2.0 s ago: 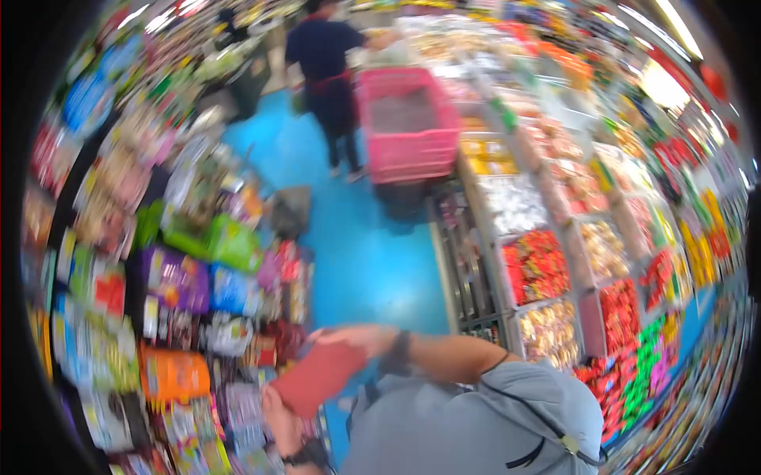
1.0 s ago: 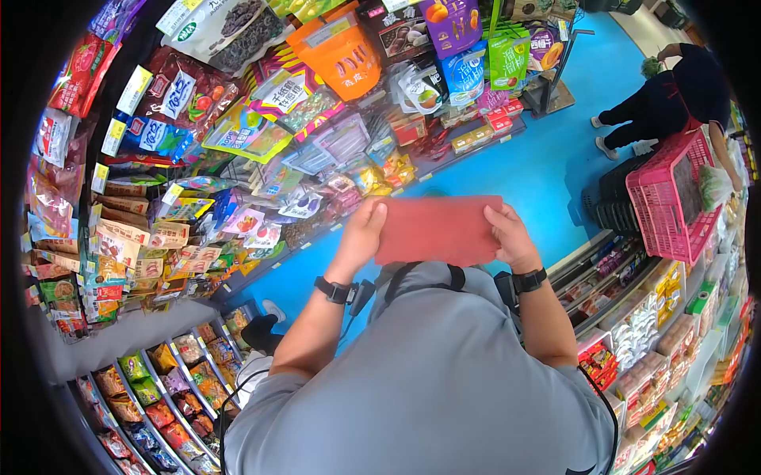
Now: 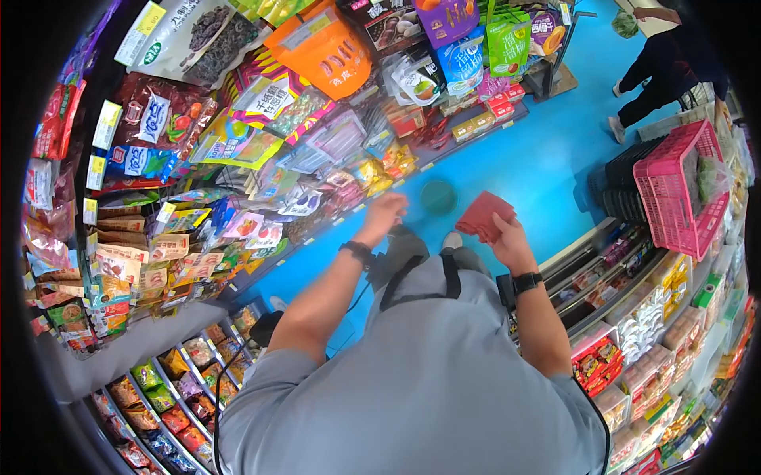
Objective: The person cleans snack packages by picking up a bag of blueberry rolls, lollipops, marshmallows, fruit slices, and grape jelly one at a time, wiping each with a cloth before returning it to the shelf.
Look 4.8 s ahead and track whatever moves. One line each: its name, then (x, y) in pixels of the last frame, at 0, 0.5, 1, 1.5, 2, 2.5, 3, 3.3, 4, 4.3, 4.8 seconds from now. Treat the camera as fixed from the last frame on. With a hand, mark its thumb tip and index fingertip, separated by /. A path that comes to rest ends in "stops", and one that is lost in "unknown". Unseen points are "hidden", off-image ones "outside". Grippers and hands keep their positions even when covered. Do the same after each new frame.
red cleaning cloth: (484, 216) (504, 307) (461, 323) (467, 322) (469, 331) (474, 329) (503, 284) (493, 236) (251, 253) (188, 298) (180, 307)
blue bag of blueberry rolls: hidden hidden hidden hidden hidden (378, 139) (366, 190) (331, 221) (223, 276) (191, 275) (185, 279)
left hand: (402, 198)/(406, 199) (375, 171)/(370, 166) (371, 155)/(370, 147) (374, 155)/(372, 148) (375, 157)/(373, 143) (378, 168)/(373, 163) (358, 205)/(354, 203) (322, 230)/(316, 230) (216, 282)/(223, 269) (191, 298)/(195, 276) (185, 307)/(188, 296)
right hand: (496, 212)/(490, 204) (506, 307)/(506, 301) (465, 324)/(466, 318) (471, 322)/(470, 317) (473, 331)/(474, 325) (478, 329)/(479, 322) (508, 284)/(506, 276) (501, 236)/(498, 228) (254, 255)/(255, 247) (199, 318)/(196, 309) (195, 336)/(173, 301)

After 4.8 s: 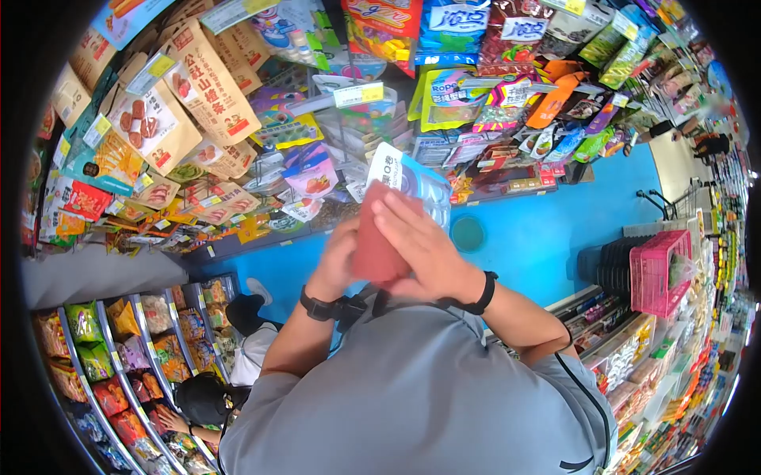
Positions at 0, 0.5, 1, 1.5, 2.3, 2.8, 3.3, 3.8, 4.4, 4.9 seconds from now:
red cleaning cloth: (380, 235) (377, 247) (388, 253) (401, 244) (431, 201) (415, 196) (375, 223) (417, 219) (412, 204) (416, 218)
blue bag of blueberry rolls: (413, 196) (408, 208) (411, 208) (386, 227) (333, 223) (344, 220) (305, 205) (324, 196) (326, 192) (314, 197)
left hand: (358, 239)/(388, 224) (350, 242)/(380, 223) (355, 249)/(389, 230) (354, 263)/(387, 244) (292, 250)/(321, 209) (316, 230)/(351, 203) (273, 231)/(308, 197) (275, 209)/(301, 186) (349, 233)/(346, 213) (313, 242)/(305, 203)
right hand: (382, 294)/(375, 219) (372, 298)/(372, 224) (382, 297)/(397, 221) (384, 289)/(409, 209) (429, 194)/(422, 185) (432, 189)/(406, 169) (369, 256)/(367, 204) (407, 197)/(397, 188) (402, 198)/(400, 194) (417, 204)/(407, 201)

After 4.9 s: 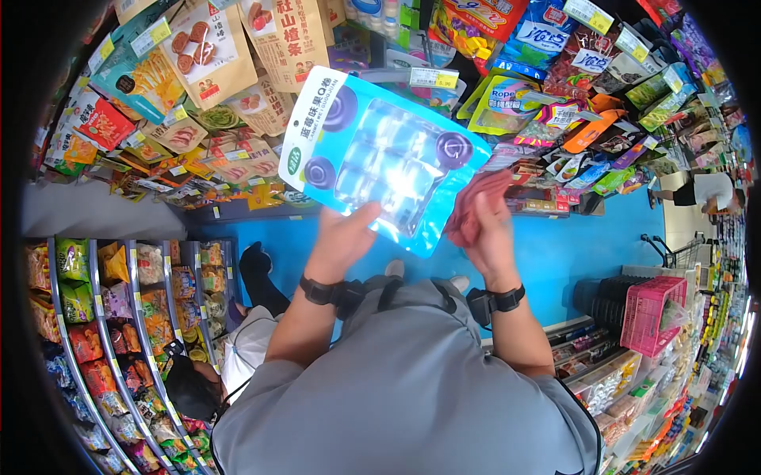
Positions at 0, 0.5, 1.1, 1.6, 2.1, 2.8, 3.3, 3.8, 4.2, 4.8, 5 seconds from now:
red cleaning cloth: (477, 204) (465, 206) (450, 209) (451, 198) (445, 198) (457, 202) (434, 198) (404, 228) (499, 190) (440, 197) (466, 178)
blue bag of blueberry rolls: (385, 160) (441, 182) (439, 210) (440, 207) (462, 217) (446, 211) (477, 212) (417, 168) (426, 182) (457, 209) (436, 215)
left hand: (375, 205)/(373, 165) (420, 214)/(377, 171) (405, 215)/(426, 197) (401, 208)/(434, 201) (394, 205)/(435, 197) (383, 191)/(435, 185) (426, 259)/(442, 199) (351, 174)/(400, 163) (408, 215)/(417, 180) (430, 252)/(439, 209) (413, 254)/(428, 208)
right hand: (482, 191)/(469, 187) (488, 204)/(449, 185) (440, 239)/(456, 185) (446, 232)/(450, 188) (421, 239)/(417, 211) (448, 229)/(451, 200) (409, 247)/(415, 188) (402, 265)/(389, 247) (511, 203)/(498, 179) (420, 242)/(420, 191) (458, 203)/(468, 159)

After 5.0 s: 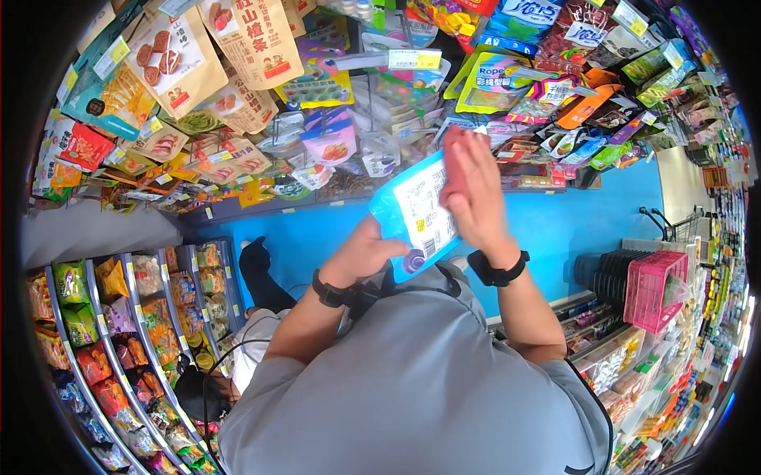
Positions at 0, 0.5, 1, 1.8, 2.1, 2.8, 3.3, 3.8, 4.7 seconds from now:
red cleaning cloth: (455, 166) (414, 200) (463, 168) (446, 182) (470, 183) (482, 216) (525, 234) (526, 236) (520, 183)
blue bag of blueberry rolls: (426, 207) (429, 160) (416, 180) (434, 188) (432, 172) (427, 198) (476, 213) (499, 240) (504, 181)
left hand: (404, 250)/(416, 200) (358, 179)/(412, 168) (356, 179)/(402, 161) (424, 210)/(430, 181) (433, 250)/(447, 192) (402, 187)/(403, 175) (470, 215)/(467, 208) (497, 245)/(494, 242) (451, 318)/(443, 317)
right hand: (447, 194)/(456, 145) (392, 258)/(387, 211) (447, 191)/(468, 146) (436, 215)/(451, 162) (462, 192)/(455, 161) (461, 226)/(463, 208) (522, 230)/(518, 216) (523, 235)/(520, 232) (519, 180)/(518, 181)

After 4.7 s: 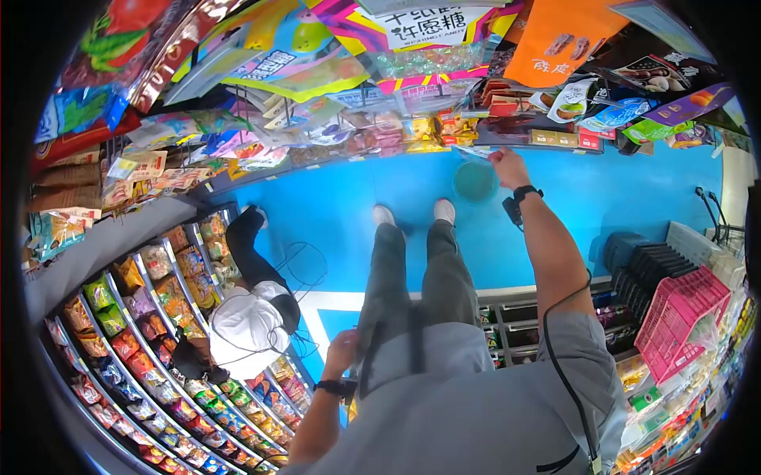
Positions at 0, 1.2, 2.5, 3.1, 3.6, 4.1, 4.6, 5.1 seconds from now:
red cleaning cloth: (496, 159) (487, 200) (490, 130) (487, 125) (481, 191) (468, 237) (469, 239) (454, 249)
blue bag of blueberry rolls: (476, 152) (458, 192) (467, 113) stops
left hand: (356, 337)/(354, 332) (445, 200)/(445, 196) (446, 111)/(448, 111) (446, 105)/(449, 104) (434, 149)/(423, 136) (400, 133)/(392, 112) (408, 126)/(396, 109) (404, 124)/(401, 120)
right hand: (493, 156)/(494, 154) (482, 191)/(480, 192) (498, 113)/(489, 108) (495, 111)/(487, 103) (486, 177)/(480, 172) (465, 237)/(465, 237) (469, 239)/(469, 238) (452, 248)/(453, 248)

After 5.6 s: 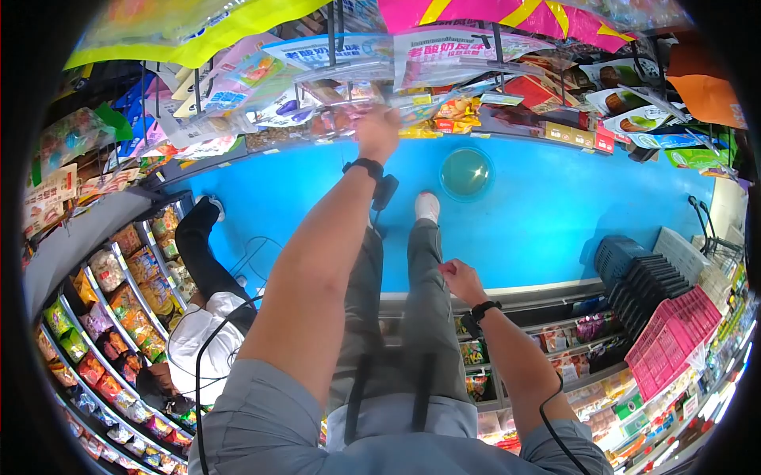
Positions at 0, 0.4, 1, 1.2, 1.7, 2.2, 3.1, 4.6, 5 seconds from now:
red cleaning cloth: (447, 272) (450, 277) (499, 325) (517, 334) outside hidden hidden outside outside
white and teal lollipop bag: (390, 109) (383, 119) (359, 291) (273, 391) outside hidden hidden hidden hidden
left hand: (395, 111)/(390, 116) (399, 134)/(397, 135) (329, 308)/(327, 302) (276, 408)/(268, 399) outside unknown
right hand: (444, 270)/(446, 268) (446, 276)/(448, 274) (502, 321)/(496, 312) (539, 314)/(526, 303) outside unknown

